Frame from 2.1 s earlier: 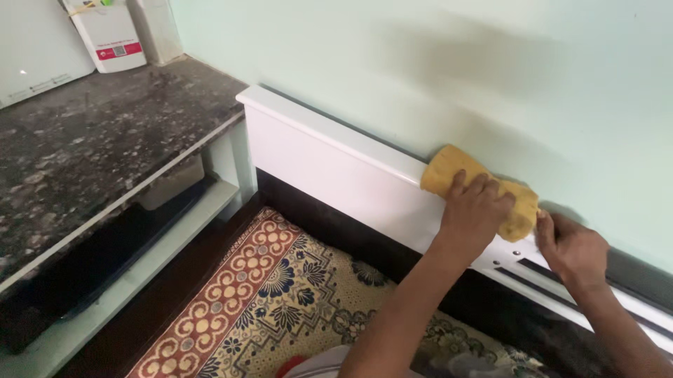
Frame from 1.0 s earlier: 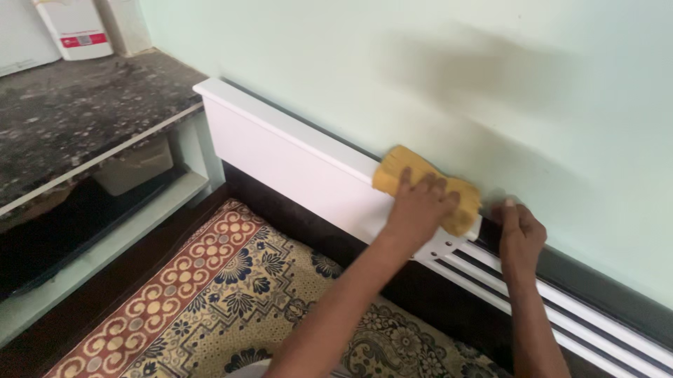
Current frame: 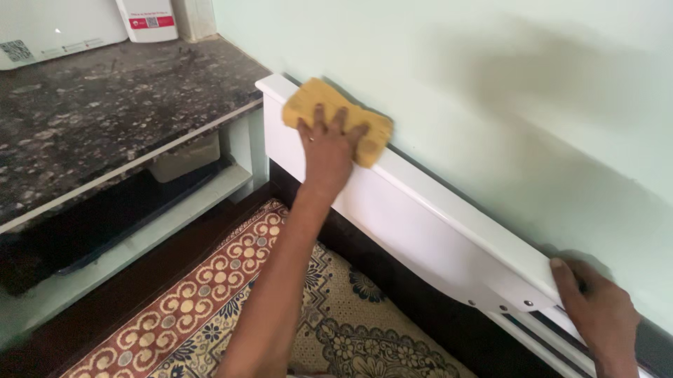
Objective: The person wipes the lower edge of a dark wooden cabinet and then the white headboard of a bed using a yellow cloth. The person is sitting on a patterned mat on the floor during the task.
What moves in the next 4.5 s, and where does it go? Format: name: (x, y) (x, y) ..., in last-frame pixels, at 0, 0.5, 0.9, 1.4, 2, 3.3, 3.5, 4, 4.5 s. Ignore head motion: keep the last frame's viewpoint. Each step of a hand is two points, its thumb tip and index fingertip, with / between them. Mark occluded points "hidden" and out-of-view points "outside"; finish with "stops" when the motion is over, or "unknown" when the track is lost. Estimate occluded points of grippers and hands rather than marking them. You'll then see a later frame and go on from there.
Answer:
yellow cloth: (338, 122) (514, 251) (525, 264) (416, 182) (440, 203) (320, 134) (325, 150) (296, 147) (296, 177)
left hand: (345, 142)/(364, 124) (517, 283)/(552, 264) (523, 295)/(561, 278) (415, 205)/(443, 185) (436, 233)/(472, 212) (343, 151)/(301, 124) (336, 155)/(298, 141) (299, 144)/(271, 138) (301, 176)/(272, 169)
right hand: (558, 266)/(570, 269) (619, 271)/(596, 266) (639, 277)/(595, 271) (581, 265)/(570, 266) (530, 212)/(508, 213) (485, 233)/(494, 219) (451, 220)/(461, 193) (428, 209)/(439, 181) (425, 207)/(436, 181)

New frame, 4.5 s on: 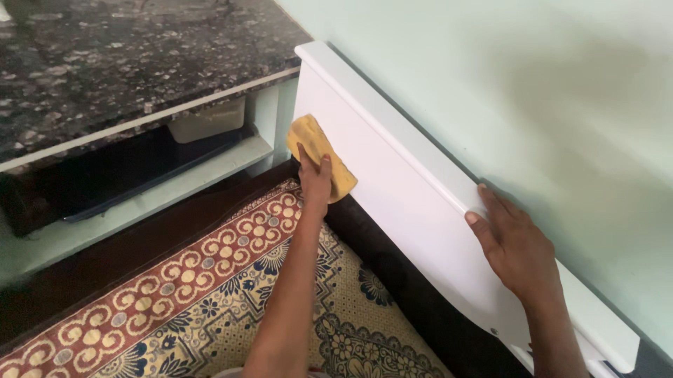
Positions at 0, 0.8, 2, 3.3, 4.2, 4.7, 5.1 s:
yellow cloth: (321, 159) (379, 186) (414, 207) (397, 195) (453, 241) (486, 284) (513, 305)
left hand: (327, 158)/(297, 146) (394, 189)/(348, 171) (431, 204)/(372, 190) (423, 201)/(359, 177) (487, 267)/(412, 221) (519, 320)/(444, 266) (545, 344)/(463, 280)
right hand: (471, 215)/(484, 188) (485, 204)/(491, 184) (511, 199)/(497, 197) (514, 194)/(498, 201) (506, 196)/(498, 206) (501, 193)/(494, 199) (493, 193)/(492, 196)

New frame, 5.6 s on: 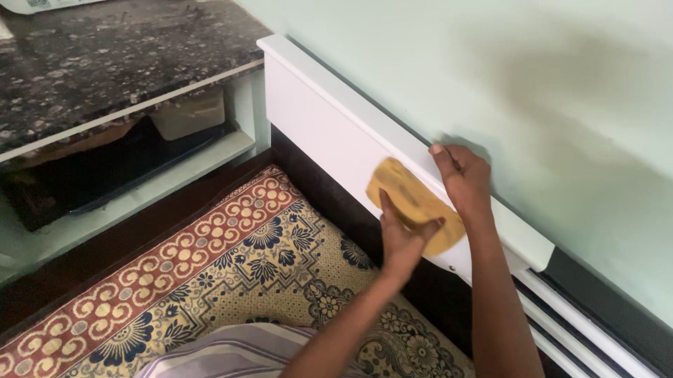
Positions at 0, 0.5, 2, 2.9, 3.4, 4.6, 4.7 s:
yellow cloth: (414, 207) (355, 149) (342, 202) (439, 181) (443, 175) (586, 285) (627, 323)
left hand: (444, 220)/(388, 187) (374, 153)/(323, 139) (352, 202)/(323, 192) (457, 199)/(396, 160) (440, 166)/(427, 140) (505, 204)/(489, 193) (509, 205)/(489, 193)
right hand: (435, 148)/(438, 156) (436, 152)/(434, 157) (438, 154)/(442, 155) (451, 231)/(460, 189) (466, 224)/(463, 180) (580, 326)/(598, 277) (618, 365)/(637, 312)

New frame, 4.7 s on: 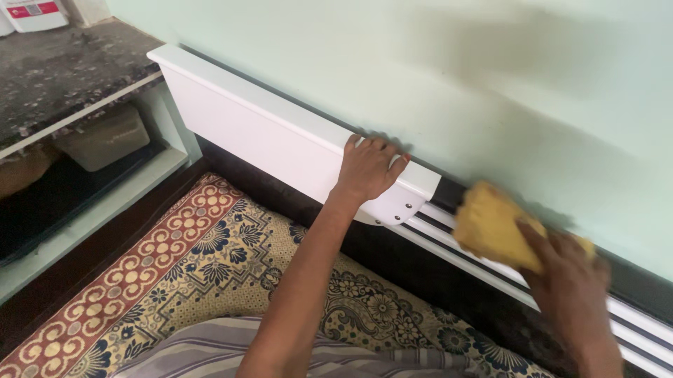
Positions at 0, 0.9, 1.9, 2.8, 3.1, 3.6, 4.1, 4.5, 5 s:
yellow cloth: (517, 234) (502, 260) (491, 270) (422, 257) (427, 231) (427, 221) (466, 249) (425, 240) (463, 205)
left hand: (406, 156)/(395, 152) (409, 161)/(396, 150) (410, 165)/(396, 150) (410, 168)/(396, 149) (411, 169)/(397, 148) (410, 167)/(396, 145) (410, 165)/(396, 145) stops
right hand: (517, 272)/(522, 223) (511, 279)/(507, 251) (496, 285)/(488, 255) (425, 273)/(421, 249) (422, 248)/(409, 224) (429, 240)/(413, 211) (462, 259)/(449, 230) (414, 258)/(403, 239) (449, 219)/(441, 185)

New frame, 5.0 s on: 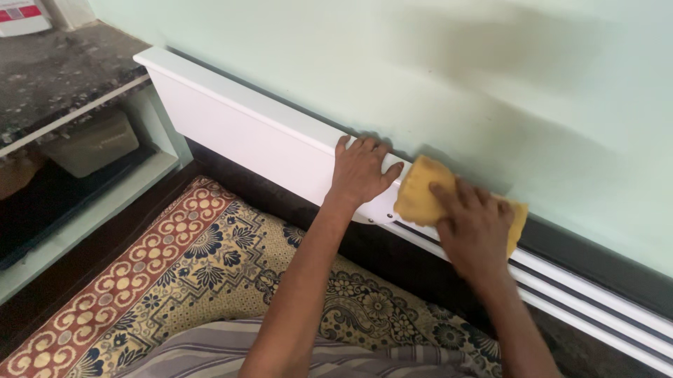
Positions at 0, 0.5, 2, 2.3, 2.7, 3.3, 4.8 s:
yellow cloth: (459, 206) (553, 247) (397, 197) (380, 210) (363, 198) (373, 211) (343, 212)
left hand: (400, 167)/(386, 149) (398, 164)/(384, 150) (392, 215)/(406, 175) (422, 240)/(383, 196) (401, 216)/(336, 185) (410, 219)/(340, 191) (374, 226)/(322, 198)
right hand: (445, 221)/(436, 187) (565, 254)/(550, 229) (467, 171)/(454, 180) (449, 184)/(453, 189) (450, 184)/(454, 188) (454, 185)/(458, 190) (462, 189)/(467, 196)

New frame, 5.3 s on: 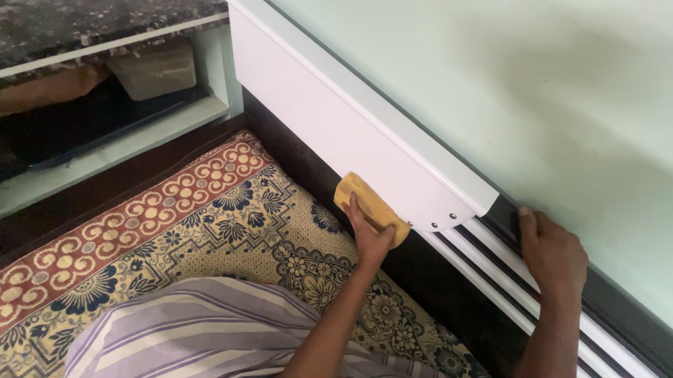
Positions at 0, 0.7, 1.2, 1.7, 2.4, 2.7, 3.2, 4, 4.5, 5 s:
yellow cloth: (371, 209) (424, 254) (381, 232) (334, 198) (274, 133) (274, 136) (252, 48) (344, 87) (402, 130) (454, 174)
left hand: (395, 226)/(351, 193) (451, 273)/(403, 235) (401, 240)/(360, 215) (354, 206)/(315, 182) (291, 139)/(255, 117) (287, 135)/(254, 120) (276, 65)/(228, 28) (340, 112)/(366, 66) (403, 141)/(431, 130) (444, 225)/(497, 174)
right hand: (526, 210)/(528, 219) (523, 200)/(525, 211) (528, 205)/(531, 212) (538, 217)/(546, 224) (572, 234)/(570, 234) (571, 236)/(568, 232) (557, 233)/(564, 234) (546, 231)/(557, 226) (540, 226)/(547, 228) (539, 224)/(545, 230)

